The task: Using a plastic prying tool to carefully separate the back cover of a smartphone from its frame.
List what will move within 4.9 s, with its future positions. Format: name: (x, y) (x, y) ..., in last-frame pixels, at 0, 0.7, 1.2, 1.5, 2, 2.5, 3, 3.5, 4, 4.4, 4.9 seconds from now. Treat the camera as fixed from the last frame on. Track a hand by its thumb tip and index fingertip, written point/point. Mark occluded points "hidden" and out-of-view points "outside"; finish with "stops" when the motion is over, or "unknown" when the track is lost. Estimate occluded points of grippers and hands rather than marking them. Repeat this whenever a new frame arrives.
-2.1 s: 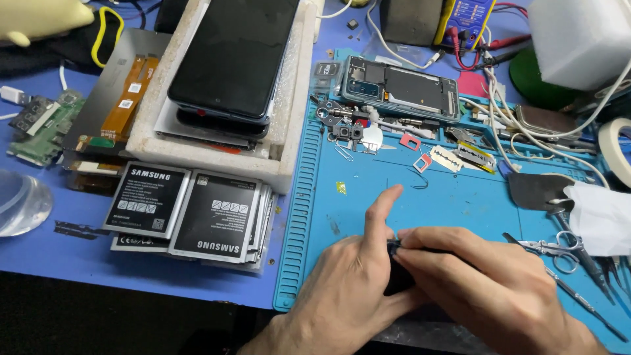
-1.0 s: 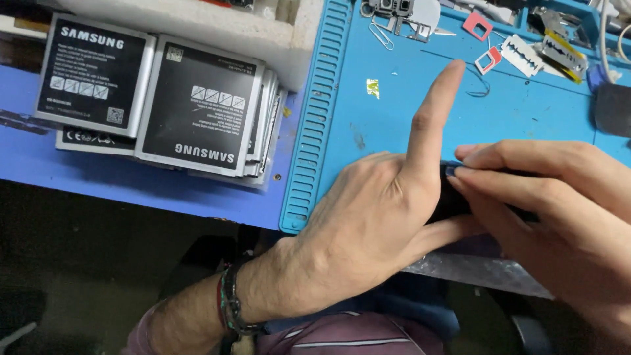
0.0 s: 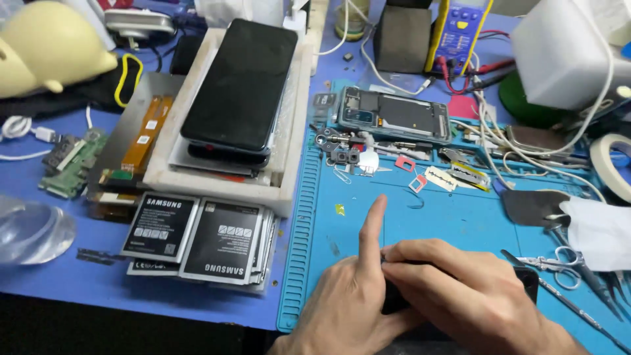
black smartphone: (456, 287) (462, 293) (461, 293) (461, 291) (458, 291) (459, 293) (457, 293) (458, 292) (458, 293) (454, 292) (431, 291)
right hand: (405, 288)/(389, 268) (417, 294)/(407, 276) (422, 294)/(411, 277) (415, 293)/(403, 278) (417, 294)/(407, 279) (422, 294)/(412, 277) (420, 293)/(409, 278) (416, 292)/(405, 278) (412, 292)/(399, 279) (419, 290)/(408, 278) (408, 282)/(406, 276)

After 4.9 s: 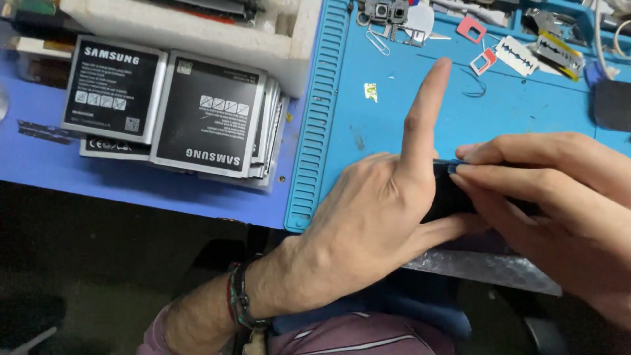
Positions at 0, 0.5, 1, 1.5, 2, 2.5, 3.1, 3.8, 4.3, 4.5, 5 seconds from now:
small blue plastic pry pick: (454, 169) (446, 165) (440, 161) (445, 171) (452, 181) (474, 182) (477, 177) (515, 178) (474, 178) (483, 177) (481, 176)
black smartphone: (498, 195) (497, 193) (491, 193) (492, 195) (491, 209) (488, 207) stops
left hand: (490, 224)/(437, 69) (493, 225)/(432, 70) (492, 227)/(432, 70) (492, 226)/(431, 73) (450, 235)/(449, 90) (461, 237)/(454, 93) (450, 231)/(454, 93) (465, 238)/(455, 95) (457, 235)/(453, 93) stops
right hand: (464, 183)/(467, 174) (454, 185)/(456, 170) (448, 185)/(447, 170) (456, 192)/(460, 179) (469, 216)/(461, 184) (485, 202)/(487, 186) (488, 204)/(487, 185) (517, 199)/(523, 182) (477, 187)/(482, 188) (489, 184)/(492, 188) (488, 184)/(487, 185)

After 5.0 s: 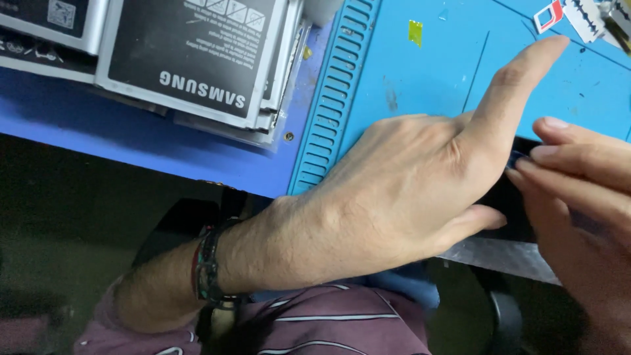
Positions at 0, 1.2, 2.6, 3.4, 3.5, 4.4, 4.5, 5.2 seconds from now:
black smartphone: (547, 197) (546, 198) outside (623, 212) (630, 213) outside (624, 208) outside
left hand: (490, 224)/(550, 48) (486, 222)/(547, 50) (545, 236)/(602, 33) (534, 236)/(590, 41) (540, 233)/(595, 42) (548, 232)/(591, 38) (530, 234)/(586, 43) (557, 232)/(589, 42)
right hand: (523, 169)/(523, 170) (525, 169)/(517, 175) (629, 231)/(627, 189) (620, 229)/(599, 189) (602, 223)/(589, 180) (597, 215)/(581, 173) (616, 224)/(605, 182) (582, 213)/(572, 172)

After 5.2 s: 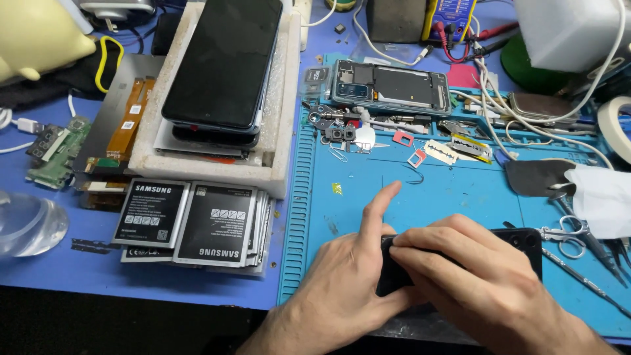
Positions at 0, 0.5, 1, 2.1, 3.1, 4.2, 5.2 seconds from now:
small blue plastic pry pick: hidden hidden (416, 253) hidden hidden (392, 245) hidden
black smartphone: (459, 265) (455, 262) (433, 265) (451, 262) (462, 265) (433, 269) (421, 267)
left hand: (429, 289)/(395, 184) (424, 293)/(393, 183) (427, 298)/(387, 186) (417, 290)/(391, 181) (428, 292)/(395, 184) (419, 295)/(387, 188) (411, 286)/(379, 187)
right hand: (408, 273)/(398, 251) (419, 270)/(412, 254) (423, 260)/(423, 253) (409, 270)/(404, 249) (416, 272)/(407, 251) (399, 249)/(397, 247) (402, 257)/(393, 248)

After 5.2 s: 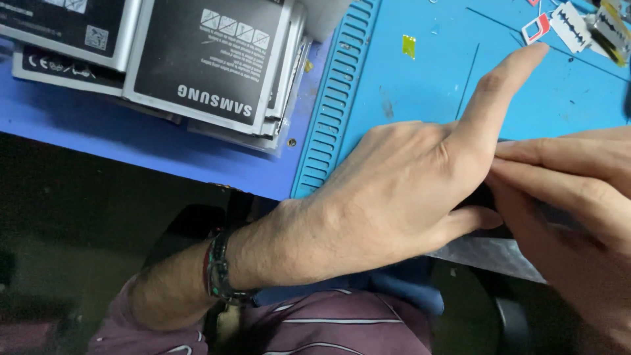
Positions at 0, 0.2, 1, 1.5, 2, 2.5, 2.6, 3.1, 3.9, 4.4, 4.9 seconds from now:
right hand: (491, 173)/(493, 159) (495, 175)/(499, 162) (494, 165)/(495, 161) (499, 165)/(503, 164) (502, 173)/(504, 163) (498, 175)/(502, 166) (487, 170)/(489, 160) (489, 170)/(494, 158) (492, 168)/(493, 153) (485, 169)/(489, 154) (495, 158)/(498, 146)

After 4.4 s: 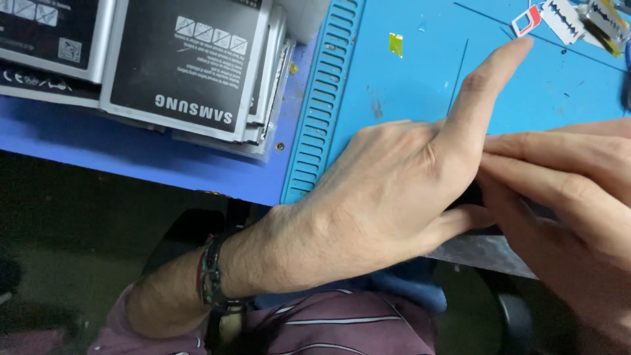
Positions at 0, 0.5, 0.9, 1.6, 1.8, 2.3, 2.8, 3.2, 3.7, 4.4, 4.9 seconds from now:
small blue plastic pry pick: hidden hidden hidden (495, 144) (493, 143) (492, 142) hidden hidden hidden hidden outside
black smartphone: (527, 191) (529, 192) (531, 191) (531, 190) (532, 190) (531, 191) (532, 192) (532, 192) (531, 192) (629, 212) outside
left hand: (481, 212)/(517, 46) (482, 218)/(520, 46) (480, 217)/(523, 48) (484, 221)/(522, 46) (484, 220)/(521, 45) (484, 220)/(522, 46) (481, 212)/(523, 45) (484, 220)/(523, 45) (479, 213)/(526, 45) (544, 240)/(572, 35) (573, 251)/(592, 56)
right hand: (476, 166)/(479, 151) (486, 155)/(488, 143) (487, 168)/(488, 157) (495, 164)/(503, 156) (491, 158)/(496, 155) (494, 158)/(495, 153) (479, 172)/(484, 159) (489, 161)/(494, 155) (481, 168)/(487, 158) outside outside

